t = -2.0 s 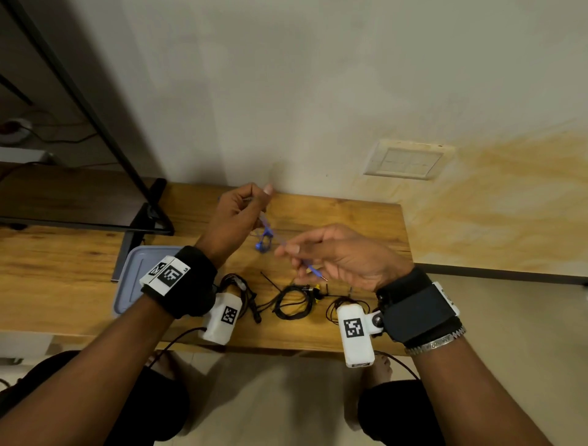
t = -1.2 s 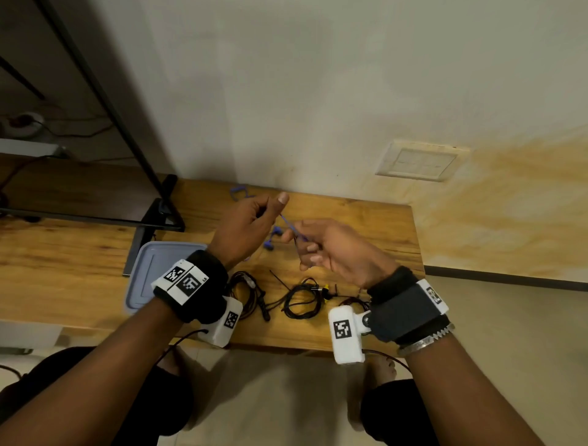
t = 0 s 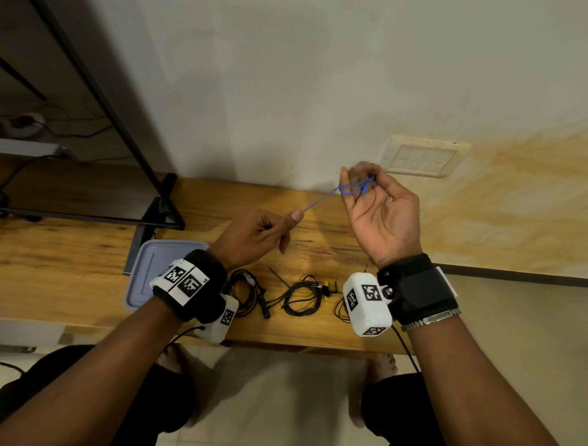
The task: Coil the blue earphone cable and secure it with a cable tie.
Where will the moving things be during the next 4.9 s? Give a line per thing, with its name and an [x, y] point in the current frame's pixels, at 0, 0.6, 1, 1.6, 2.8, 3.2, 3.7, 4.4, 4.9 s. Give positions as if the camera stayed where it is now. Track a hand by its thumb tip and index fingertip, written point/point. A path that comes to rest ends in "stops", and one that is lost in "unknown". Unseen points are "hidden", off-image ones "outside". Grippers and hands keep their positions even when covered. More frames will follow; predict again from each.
blue earphones: [347, 189] [319, 230] [348, 186] [321, 216] [324, 209] [326, 197] [312, 247] [313, 245] [295, 236]
left hand: [300, 215]/[280, 253] [295, 216]/[269, 231] [297, 230]/[295, 233] [277, 188]/[284, 205] [300, 214]/[290, 239] [312, 229]/[314, 232] [304, 248]/[304, 239] [313, 236]/[306, 230] [294, 218]/[283, 220]
right hand: [366, 174]/[366, 173] [321, 206]/[323, 229] [375, 170]/[373, 162] [347, 209]/[342, 218] [333, 183]/[316, 212] [322, 184]/[310, 179] [303, 210]/[293, 236] [311, 215]/[300, 226] [292, 217]/[290, 218]

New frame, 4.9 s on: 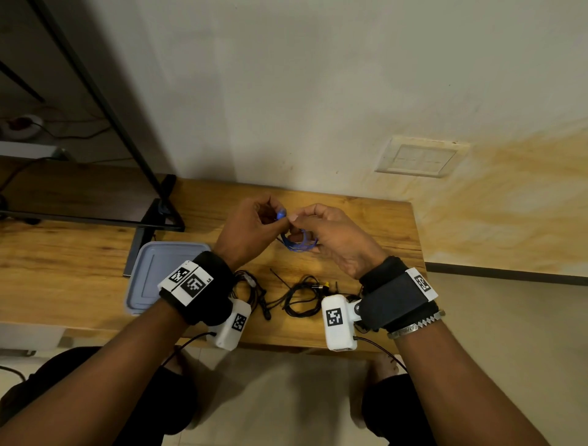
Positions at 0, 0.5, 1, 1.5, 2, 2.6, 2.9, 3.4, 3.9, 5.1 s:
blue earphones: [296, 237] [297, 223] [309, 226] [313, 229] [294, 234] [287, 225] [283, 224] [284, 226] [278, 224] [284, 212]
black cable tie: [380, 263] [380, 263] [380, 263] [380, 263] [380, 263] [364, 255] [357, 252] [352, 247] [344, 244] [292, 222]
left hand: [295, 218]/[283, 221] [288, 211]/[294, 203] [298, 214]/[307, 209] [303, 219]/[307, 222] [292, 225]/[294, 224] [282, 214]/[284, 215] [281, 212]/[283, 212] [281, 214]/[283, 215] [274, 212]/[276, 213] [286, 213]/[291, 208]
right hand: [292, 218]/[291, 218] [307, 217]/[301, 205] [326, 218]/[320, 209] [334, 221]/[327, 212] [386, 239]/[388, 238] [370, 248]/[361, 252] [364, 247]/[381, 254] [363, 247]/[367, 248] [345, 242]/[359, 243] [297, 222]/[294, 218]

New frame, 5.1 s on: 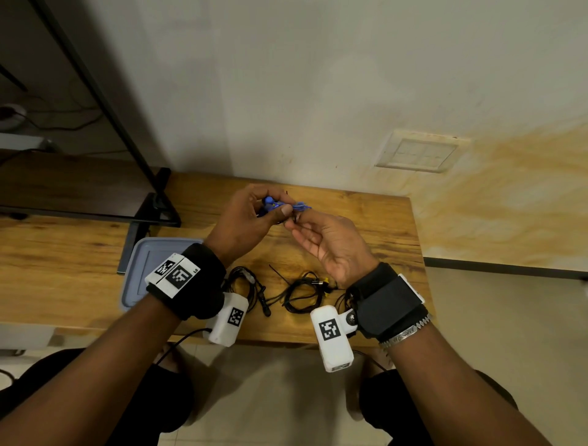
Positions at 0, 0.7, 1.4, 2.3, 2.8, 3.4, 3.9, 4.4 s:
blue earphones: [285, 207] [281, 197] [287, 201] [266, 198] [281, 214] [283, 216] stops
black cable tie: [295, 217] [286, 215] [291, 215] [277, 194] [291, 195] [293, 198] stops
left hand: [287, 208]/[291, 202] [272, 193]/[274, 185] [284, 204]/[288, 196] [274, 203]/[279, 184] [282, 205]/[282, 198] [284, 209]/[285, 202] stops
right hand: [297, 217]/[294, 213] [292, 226]/[289, 219] [295, 215]/[290, 212] [285, 214]/[281, 206] [298, 204]/[299, 196] [302, 200]/[305, 194] stops

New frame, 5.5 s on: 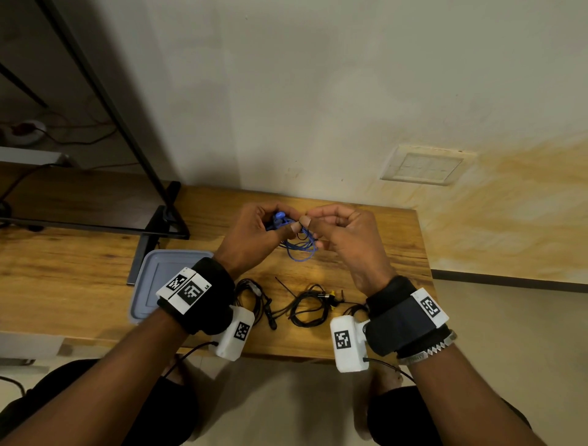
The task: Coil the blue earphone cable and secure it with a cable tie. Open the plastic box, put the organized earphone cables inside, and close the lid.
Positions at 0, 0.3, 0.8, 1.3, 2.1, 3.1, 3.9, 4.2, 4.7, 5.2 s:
blue earphones: [297, 238] [303, 242] [304, 241] [303, 248] [340, 289] [353, 289] stops
black cable tie: [301, 226] [307, 224] [316, 217] [312, 216] hidden hidden hidden hidden [355, 259] [355, 259]
blue-grey box lid: [165, 280] [165, 280] [165, 280] [165, 280] [165, 280] [287, 241] [307, 245] [304, 241] [315, 219] [400, 230]
clear plastic box: [166, 288] [166, 288] [166, 288] [166, 288] [166, 288] [287, 246] [308, 253] [304, 251] [311, 254] [337, 258]
left hand: [297, 228]/[300, 221] [300, 232]/[302, 227] [300, 226]/[305, 224] [301, 234]/[306, 233] [224, 281]/[207, 250] [307, 269]/[288, 214] [308, 281]/[277, 215] [303, 277]/[268, 204] [296, 269]/[256, 202] [289, 246]/[263, 212]
right hand: [307, 219]/[310, 216] [311, 213]/[313, 211] [334, 199]/[332, 196] [319, 247]/[317, 235] [323, 254]/[321, 252] [306, 237]/[313, 222] [306, 234]/[322, 219] [307, 229]/[326, 212] [346, 191]/[344, 192] [415, 245]/[406, 242]

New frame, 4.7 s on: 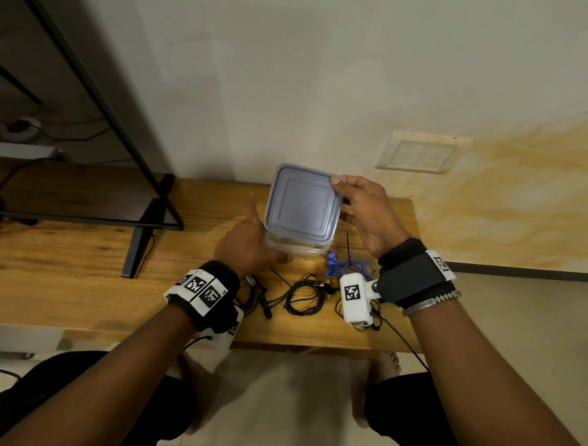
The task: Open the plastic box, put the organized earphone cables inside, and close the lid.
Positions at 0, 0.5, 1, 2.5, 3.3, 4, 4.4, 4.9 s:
blue earphones: [347, 268] [347, 268] [347, 268] [346, 218] [347, 200] [319, 253] stops
black cable tie: [348, 248] [348, 248] [348, 248] [364, 191] [371, 174] [350, 211] [339, 230] [339, 230]
blue-grey box lid: [304, 204] [390, 215] [384, 231] stops
clear plastic box: [298, 237] [320, 237] [320, 237] [320, 237] [332, 244] [322, 245] stops
coiled black earphones: [304, 296] [304, 296] [304, 296] [317, 242] [322, 255] [308, 260] [308, 260] hidden
thick coiled black earphones: [253, 294] [253, 294] [253, 294] [253, 294] [253, 294] [253, 294] [237, 301] [306, 283]
left hand: [291, 259]/[250, 193] [283, 237]/[258, 203] [314, 277]/[315, 269] [310, 229]/[314, 228] [316, 238]/[326, 236] [269, 244]/[271, 234] [250, 282]/[252, 270] [294, 255]/[293, 247]
right hand: [339, 179]/[337, 181] [409, 233]/[400, 230] [408, 264]/[395, 257] [357, 218]/[355, 208] [361, 199]/[359, 193] [338, 249]/[324, 248] [367, 261]/[363, 249] [356, 307]/[359, 299]

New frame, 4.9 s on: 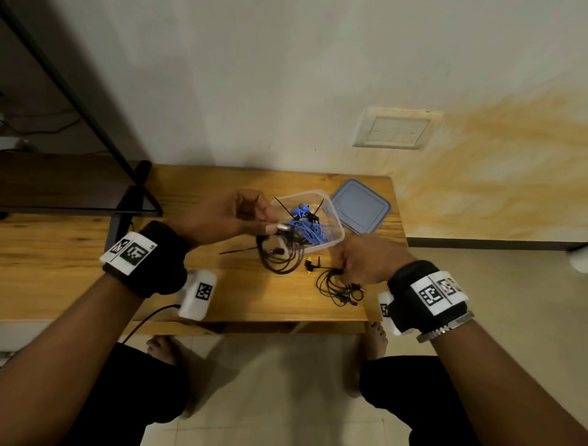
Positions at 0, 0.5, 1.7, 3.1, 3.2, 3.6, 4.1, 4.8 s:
blue-grey box lid: [359, 207] [359, 207] [359, 207] [298, 179] [291, 201] [291, 214] stops
clear plastic box: [308, 222] [308, 222] [308, 222] [308, 222] [308, 222] [293, 223] stops
thick coiled black earphones: [279, 250] [307, 215] [302, 224] [302, 224] hidden hidden hidden hidden
black earphones with yellow tips: [338, 286] [344, 282] [309, 220] [297, 220] hidden hidden hidden hidden
left hand: [273, 232]/[272, 224] [299, 205]/[297, 201] [299, 229]/[298, 230] [255, 194]/[258, 204] [255, 182]/[262, 201] [279, 216]/[266, 199] [270, 222]/[264, 197] [268, 223]/[265, 197]
right hand: [339, 281]/[341, 273] [344, 268]/[341, 266] [326, 219]/[320, 211] [336, 216]/[314, 185] [329, 230]/[299, 194] [292, 249]/[290, 207] [286, 240]/[281, 214] [304, 215]/[318, 191]

